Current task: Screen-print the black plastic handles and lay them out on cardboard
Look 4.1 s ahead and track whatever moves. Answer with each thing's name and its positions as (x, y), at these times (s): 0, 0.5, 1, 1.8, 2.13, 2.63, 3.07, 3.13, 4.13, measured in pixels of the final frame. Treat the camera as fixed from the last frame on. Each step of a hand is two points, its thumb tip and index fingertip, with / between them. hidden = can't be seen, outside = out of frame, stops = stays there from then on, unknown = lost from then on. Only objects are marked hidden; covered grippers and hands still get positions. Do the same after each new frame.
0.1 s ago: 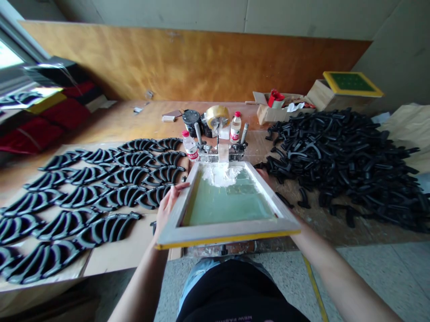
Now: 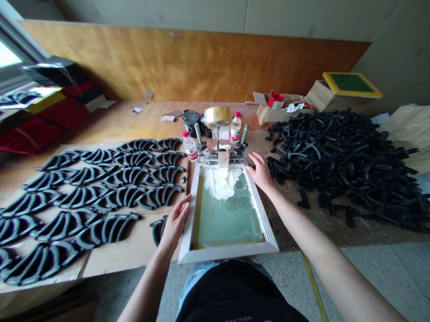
screen-printing frame with green mesh: (226, 210) (224, 207) (225, 208) (224, 163) (224, 163) (224, 163) (226, 189) (227, 202) (225, 207)
small wooden squeegee: (224, 159) (225, 191) (222, 171) (227, 148) (227, 148) (227, 148) (227, 148) (227, 148) (224, 191)
black plastic handle: hidden hidden hidden (208, 207) (185, 218) (147, 237) stops
black plastic handle: hidden hidden hidden (284, 201) (280, 197) (231, 189) hidden hidden hidden
left hand: (190, 204)/(191, 197) (196, 209)/(194, 202) (194, 206)/(190, 198) (214, 206)/(219, 209) unknown
right hand: (249, 165)/(247, 155) (230, 193)/(227, 196) (221, 177)/(217, 168) (218, 211)/(218, 208) (274, 189)/(277, 195) (235, 191)/(231, 187) unknown

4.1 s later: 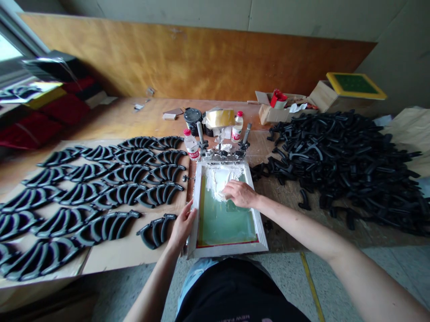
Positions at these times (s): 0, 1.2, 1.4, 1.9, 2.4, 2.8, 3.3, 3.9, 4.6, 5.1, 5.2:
screen-printing frame with green mesh: (226, 207) (222, 165) (222, 165) (222, 165) (228, 197) (226, 207) (226, 207) (229, 182) (178, 167) stops
small wooden squeegee: (226, 191) (225, 149) (225, 149) (225, 149) (225, 149) (225, 170) (224, 190) (222, 146) stops
black plastic handle: hidden (152, 229) (148, 232) (136, 242) stops
black plastic handle: hidden (306, 198) (306, 199) (233, 190) hidden hidden hidden hidden (178, 217) (126, 248) (126, 245)
left hand: (197, 209)/(193, 201) (166, 223)/(175, 225) unknown
right hand: (226, 193)/(223, 193) (268, 196)/(260, 195) (304, 199)/(298, 198) (232, 194)/(229, 191) (253, 175)/(248, 174) (223, 174)/(222, 172) (229, 191)/(225, 193) (252, 156)/(250, 151) (241, 187)/(237, 187) (255, 171)/(253, 170) (252, 175)/(252, 174)

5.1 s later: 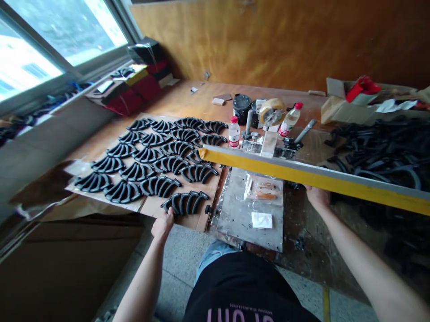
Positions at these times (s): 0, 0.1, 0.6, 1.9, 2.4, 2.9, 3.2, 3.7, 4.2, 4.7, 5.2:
black plastic handle: (176, 203) (176, 203) (176, 203) (177, 202) (179, 202) (180, 202) (180, 202) (179, 199) (172, 197) (224, 208) (232, 214)
black plastic handle: hidden (298, 186) (259, 187) (262, 189) stops
folded white tissue: (261, 220) (261, 220) (261, 220) (261, 220) (261, 220) (261, 220) (261, 220) (261, 220) (261, 220) (261, 220) (245, 202)
left hand: (173, 206)/(171, 214) (173, 205)/(171, 213) (173, 209)/(172, 218) (174, 210)/(175, 216) (175, 211)/(175, 216) (171, 217)/(173, 221) (171, 217)/(173, 221) (180, 202)/(182, 202) (174, 199)/(173, 198) (224, 216)/(227, 214) (231, 218)/(229, 214)
right hand: (299, 178)/(297, 176) (295, 182)/(294, 179) (260, 191)/(258, 186) (198, 208)/(197, 198) (197, 210)/(196, 201) (206, 186)/(205, 180) (206, 184)/(206, 178) (210, 191)/(208, 186) (238, 202)/(235, 196) (268, 214)/(268, 212) (253, 207)/(244, 204)

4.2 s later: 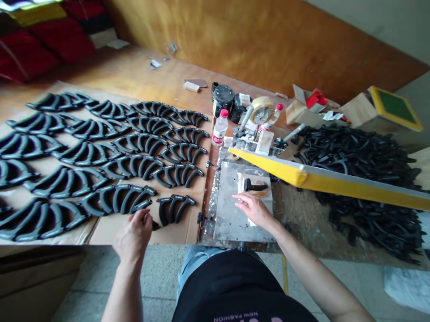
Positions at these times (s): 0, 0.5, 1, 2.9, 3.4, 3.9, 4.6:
black plastic handle: (145, 211) (221, 212) (231, 218) (239, 221) stops
folded white tissue: (253, 220) (253, 220) (245, 204) (265, 222) (271, 220) (275, 212) (280, 220)
clear plastic bottle with red cap: (220, 128) (220, 128) (220, 128) hidden hidden hidden (240, 221)
left hand: (150, 214)/(147, 212) (222, 221)/(222, 218) (228, 222)/(224, 218) unknown
right hand: (237, 204)/(231, 199) (262, 210)/(261, 208) (252, 207)/(243, 206) (271, 219)/(265, 215) (277, 217)/(268, 215) (283, 210)/(273, 203) (287, 220)/(275, 212)

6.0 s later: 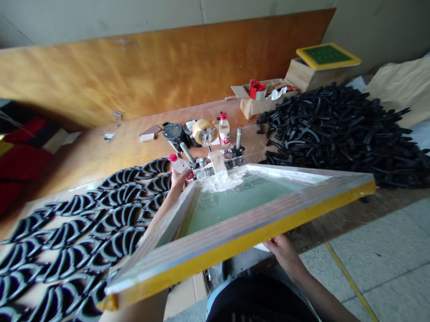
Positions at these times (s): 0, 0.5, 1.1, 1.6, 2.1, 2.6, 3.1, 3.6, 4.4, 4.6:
screen-printing frame with green mesh: (232, 210) (232, 210) (232, 210) (232, 210) (232, 210) (232, 210) (232, 210) (245, 235) (238, 222) (238, 223)
small wooden squeegee: (218, 164) (218, 164) (218, 164) (218, 164) (218, 164) (218, 164) (218, 164) (218, 164) (232, 205) (231, 199)
black plastic handle: (226, 256) (226, 256) (226, 260) (227, 258) (229, 247) hidden hidden hidden hidden hidden
folded white tissue: (262, 247) (225, 240) (225, 238) (225, 237) (262, 178) (237, 160) hidden hidden hidden hidden
right hand: (259, 237)/(254, 233) (233, 252)/(219, 249) (239, 252)/(225, 248) (236, 252)/(226, 252) (264, 176)/(258, 173) (262, 167)/(262, 162) (283, 177)/(279, 174) (239, 166)/(234, 154) (233, 206)/(233, 208) (234, 206)/(236, 209)

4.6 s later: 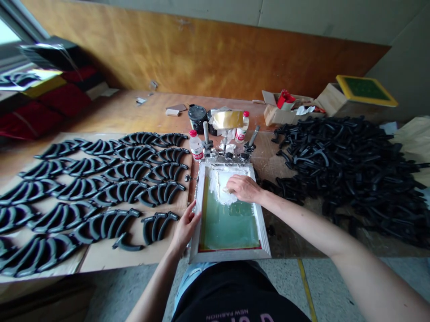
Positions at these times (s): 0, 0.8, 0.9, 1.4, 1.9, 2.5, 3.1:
screen-printing frame with green mesh: (228, 210) (236, 188) (243, 170) (261, 159) stops
small wooden squeegee: (230, 186) (233, 148) stops
black plastic handle: (128, 246) (128, 246) (128, 246) (128, 246) (128, 246) (136, 233) (139, 232)
black plastic handle: (232, 192) (232, 192) (232, 192) (192, 216) (126, 254) (133, 239) (131, 241)
left hand: (201, 212)/(196, 202) (185, 182)/(191, 174) (186, 169)/(190, 163) (187, 221)/(196, 226) (120, 254)/(126, 267) (130, 240)/(137, 252) (124, 261)/(131, 270)
right hand: (231, 193)/(231, 196) (260, 161)/(259, 159) (249, 182)/(248, 178) (198, 233)/(197, 229) (161, 239)/(162, 230) (159, 227)/(159, 221) (171, 201)/(172, 201)

